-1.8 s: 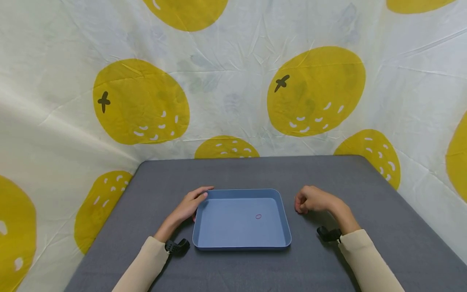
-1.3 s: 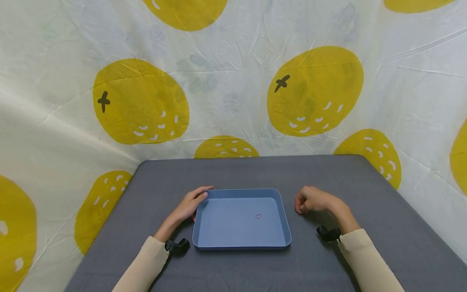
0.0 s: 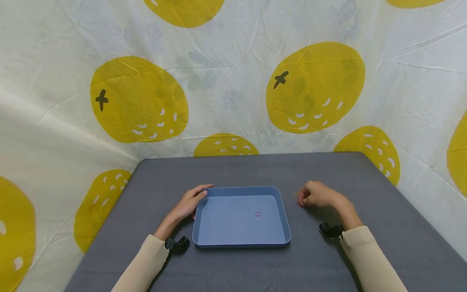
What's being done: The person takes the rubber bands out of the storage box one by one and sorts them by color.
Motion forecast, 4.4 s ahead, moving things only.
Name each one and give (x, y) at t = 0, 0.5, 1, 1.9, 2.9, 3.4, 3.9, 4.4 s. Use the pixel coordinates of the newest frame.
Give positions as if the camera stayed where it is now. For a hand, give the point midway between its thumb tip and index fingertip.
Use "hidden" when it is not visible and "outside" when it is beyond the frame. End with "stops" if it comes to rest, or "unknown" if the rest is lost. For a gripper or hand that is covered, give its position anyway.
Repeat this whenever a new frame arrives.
red rubber band: (301, 205) (307, 203) (313, 203) stops
right hand: (309, 205) (313, 202) (318, 201) (322, 198) (289, 191) (268, 192) (258, 197) (259, 208)

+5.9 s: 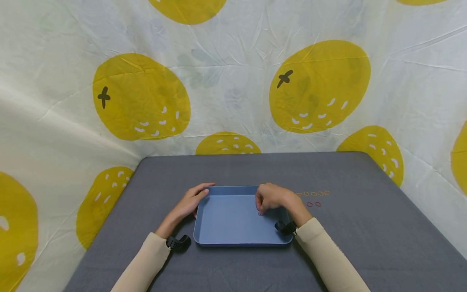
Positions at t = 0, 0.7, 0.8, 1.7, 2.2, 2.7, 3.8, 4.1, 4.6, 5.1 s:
red rubber band: (260, 213) (262, 211) (262, 210) (265, 199) (267, 196) (269, 193) (306, 191) (316, 193) (325, 200) (326, 202)
right hand: (265, 213) (266, 210) (267, 209) (272, 200) (274, 196) (274, 193) (314, 190) (325, 193) (331, 199) (333, 200)

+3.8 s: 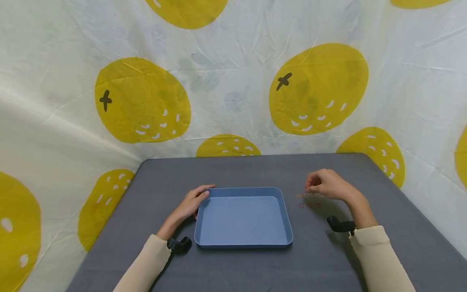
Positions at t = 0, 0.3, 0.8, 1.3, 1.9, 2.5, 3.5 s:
red rubber band: (306, 192) (315, 195) (324, 202) (325, 203) stops
right hand: (314, 191) (324, 194) (331, 200) (332, 202) (332, 201) (331, 197) (317, 191)

